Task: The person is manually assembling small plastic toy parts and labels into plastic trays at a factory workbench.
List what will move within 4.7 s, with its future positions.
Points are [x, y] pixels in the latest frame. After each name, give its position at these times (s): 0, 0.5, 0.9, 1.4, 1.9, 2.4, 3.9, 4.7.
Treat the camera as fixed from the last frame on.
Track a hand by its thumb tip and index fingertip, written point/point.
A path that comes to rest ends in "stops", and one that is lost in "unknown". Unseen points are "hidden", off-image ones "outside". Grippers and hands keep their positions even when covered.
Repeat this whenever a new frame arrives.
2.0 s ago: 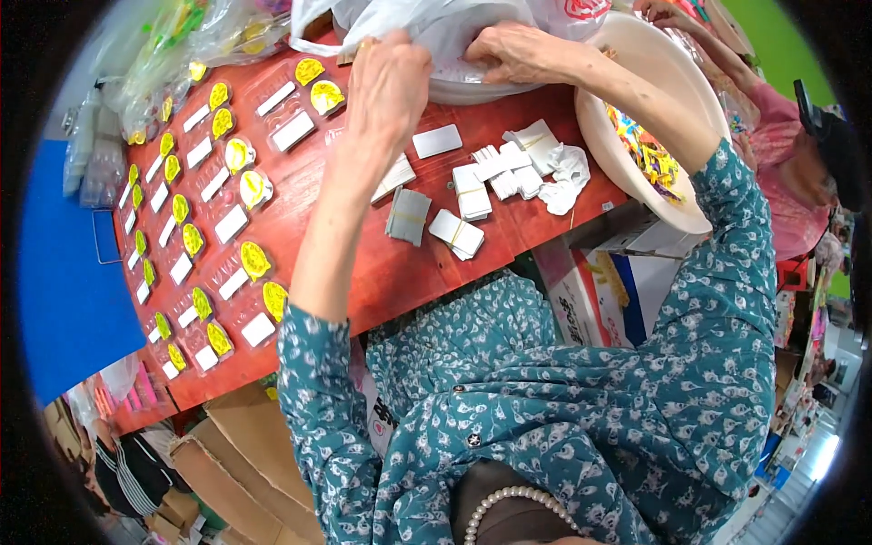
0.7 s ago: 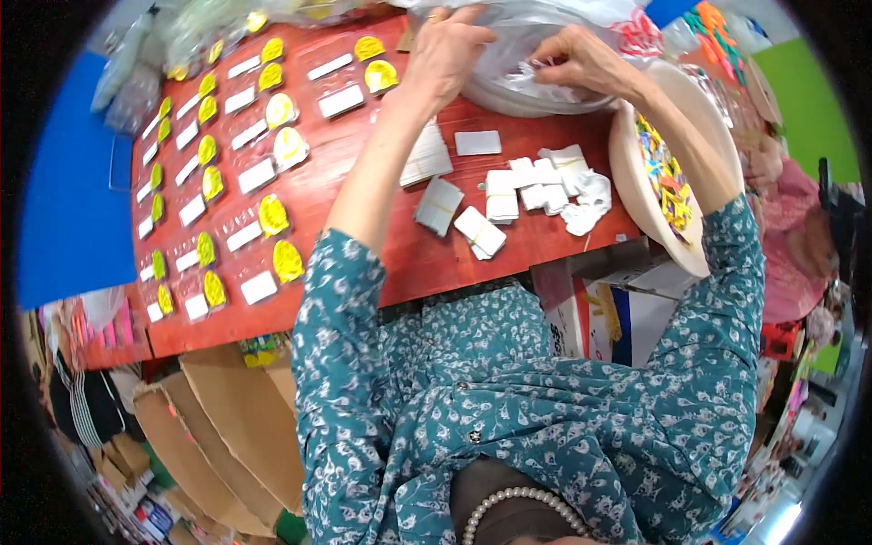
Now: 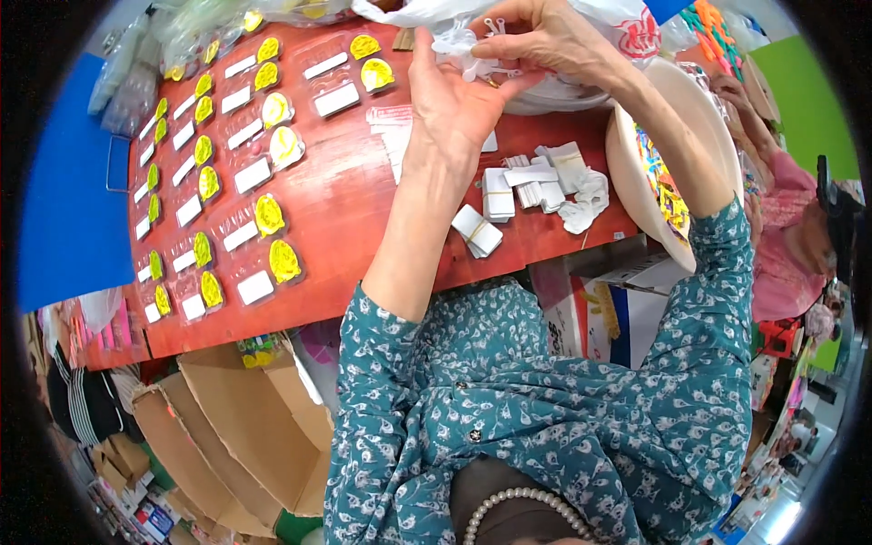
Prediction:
bunch of small white plastic spoons: [466, 49] [406, 121] [365, 181] [349, 214] [354, 224] [349, 227] [321, 243] [331, 254]
small white plastic spoon: hidden hidden [343, 133] [343, 133] [342, 142] [331, 147] hidden hidden
left hand: [426, 26]/[471, 16] [378, 94]/[392, 83] [341, 153]/[357, 138] [325, 190]/[346, 183] [328, 196]/[353, 189] [324, 201]/[349, 194] [303, 224]/[314, 215] [310, 224]/[326, 228]
right hand: [478, 39]/[500, 48] [410, 100]/[411, 96] [364, 164]/[359, 155] [351, 128]/[354, 118] [360, 134]/[355, 130] [337, 138]/[340, 129] [358, 244]/[361, 222] [384, 143]/[369, 137]

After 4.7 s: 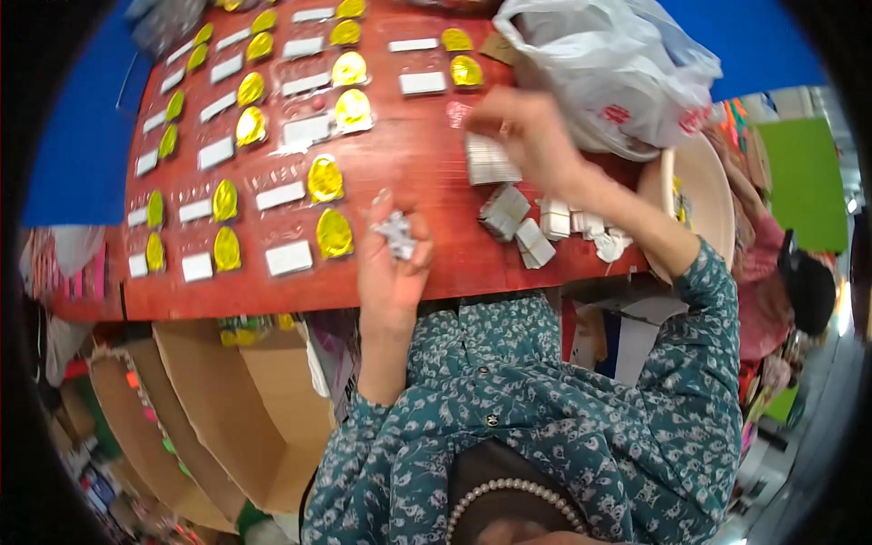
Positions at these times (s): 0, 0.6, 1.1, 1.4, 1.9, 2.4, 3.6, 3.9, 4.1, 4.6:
bunch of small white plastic spoons: [396, 234] [408, 200] [406, 213] [407, 217] [369, 216] [357, 215] [323, 221] [311, 212] [278, 212] [267, 219]
left hand: [379, 199]/[399, 206] [404, 162]/[426, 163] [391, 173]/[413, 176] [391, 178]/[416, 171] [347, 172]/[377, 171] [337, 170]/[366, 161] [304, 174]/[329, 170] [289, 172]/[318, 163] [260, 168]/[288, 159] [245, 188]/[255, 179]
right hand: [478, 141]/[466, 130] [406, 102]/[406, 110] [383, 130]/[384, 131] [309, 83]/[316, 79] [324, 145]/[329, 148] [319, 28]/[329, 28] [252, 136]/[260, 139] [223, 31]/[231, 25] [223, 39]/[227, 39] [225, 205]/[238, 199]

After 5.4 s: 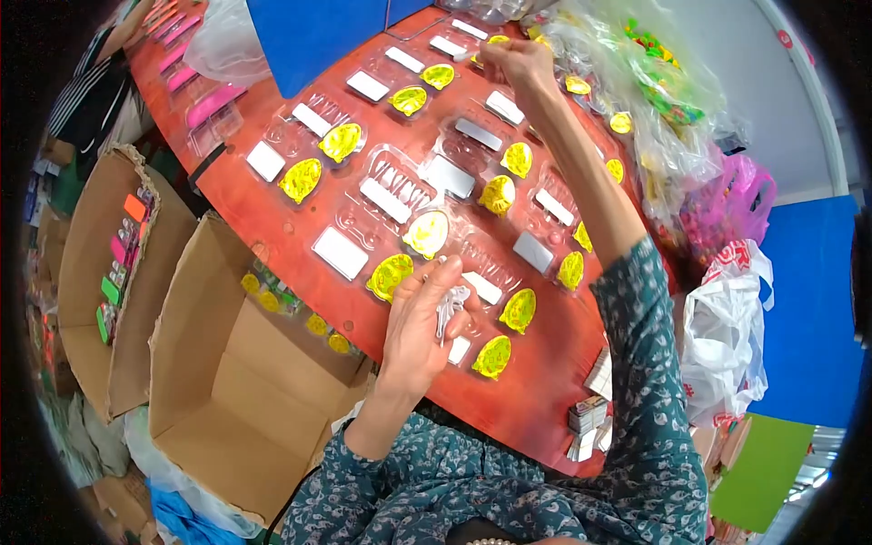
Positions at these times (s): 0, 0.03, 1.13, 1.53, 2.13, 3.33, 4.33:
bunch of small white plastic spoons: [451, 308] [444, 308] [409, 309] [394, 309] [381, 309] [344, 296] [344, 282]
left hand: [445, 262]/[464, 263] [438, 262]/[458, 263] [403, 260]/[431, 263] [385, 263]/[412, 263] [369, 267]/[398, 264] [329, 255]/[349, 258] [334, 244]/[353, 243]
right hand: [475, 50]/[476, 57] [470, 42]/[472, 48] [454, 68]/[455, 61] [465, 45]/[466, 41] [451, 35]/[459, 35] [326, 226]/[343, 238] [340, 144]/[347, 150]

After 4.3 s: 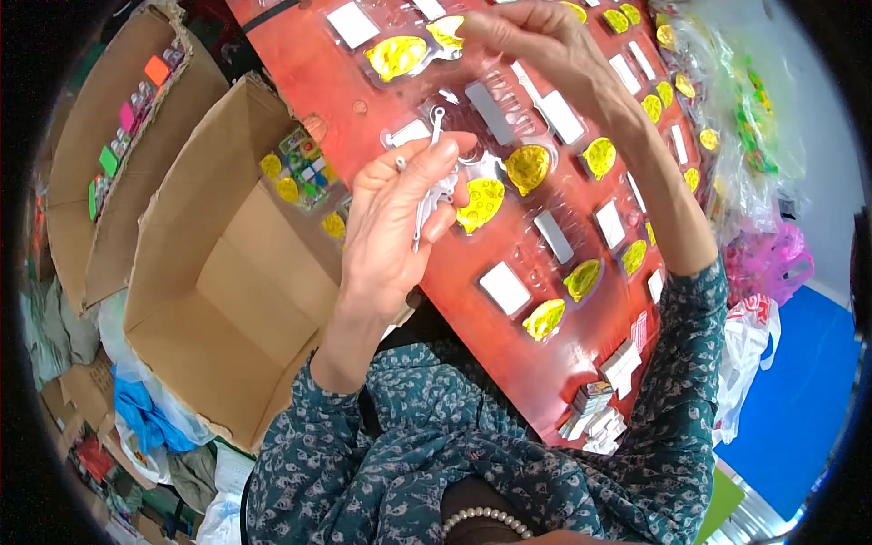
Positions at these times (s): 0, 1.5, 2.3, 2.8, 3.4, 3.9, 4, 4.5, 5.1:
bunch of small white plastic spoons: [436, 193] [333, 199] [324, 198] [326, 196] [360, 193] [361, 214] [367, 211] [354, 207] [399, 223]
small white plastic spoon: [437, 125] [347, 39] outside [365, 10] hidden hidden hidden hidden hidden
left hand: [441, 144]/[461, 150] [312, 153]/[350, 152] [304, 156]/[340, 154] [305, 154]/[340, 152] [367, 152]/[377, 146] [360, 164]/[374, 161] [360, 162]/[373, 159] [344, 166]/[375, 165] [397, 179]/[429, 163]
right hand: [474, 34]/[476, 45] [348, 55]/[365, 40] [374, 5]/[379, 1] [372, 14]/outside [348, 145]/[352, 134] [377, 193]/[387, 177] [390, 195]/[391, 184] [452, 178]/[441, 156] [440, 193]/[430, 180]

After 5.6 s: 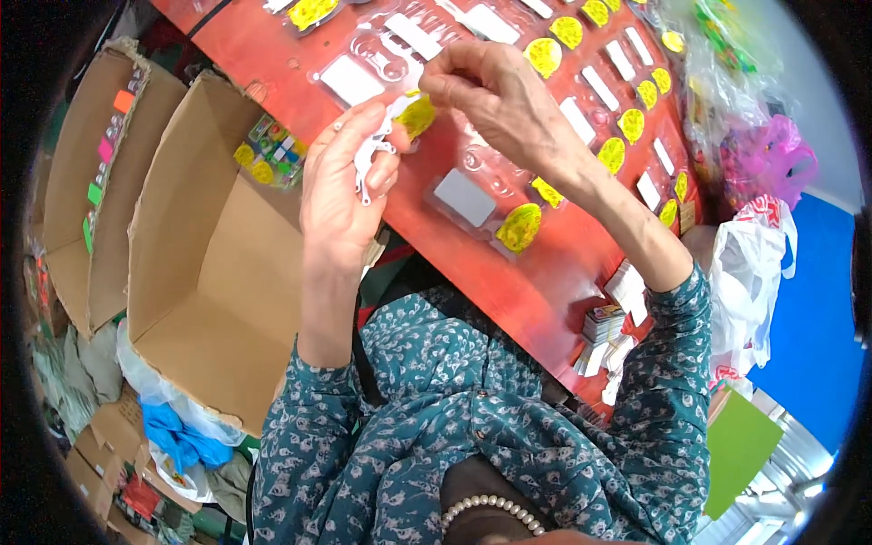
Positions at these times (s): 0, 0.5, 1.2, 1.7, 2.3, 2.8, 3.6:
bunch of small white plastic spoons: [373, 147] [378, 143] [387, 148] [381, 183] [375, 201] [464, 168] [577, 238]
left hand: [371, 108]/[394, 100] [379, 103]/[392, 97] [384, 104]/[404, 94] [389, 137]/[401, 127] [380, 158]/[399, 146] [471, 125]/[497, 135] [593, 207]/[604, 218]
right hand: [432, 82]/[436, 89] [530, 6]/[527, 9] [481, 39]/[475, 48] [487, 96]/[501, 108] [520, 151]/[518, 129] [522, 288]/[520, 278] outside

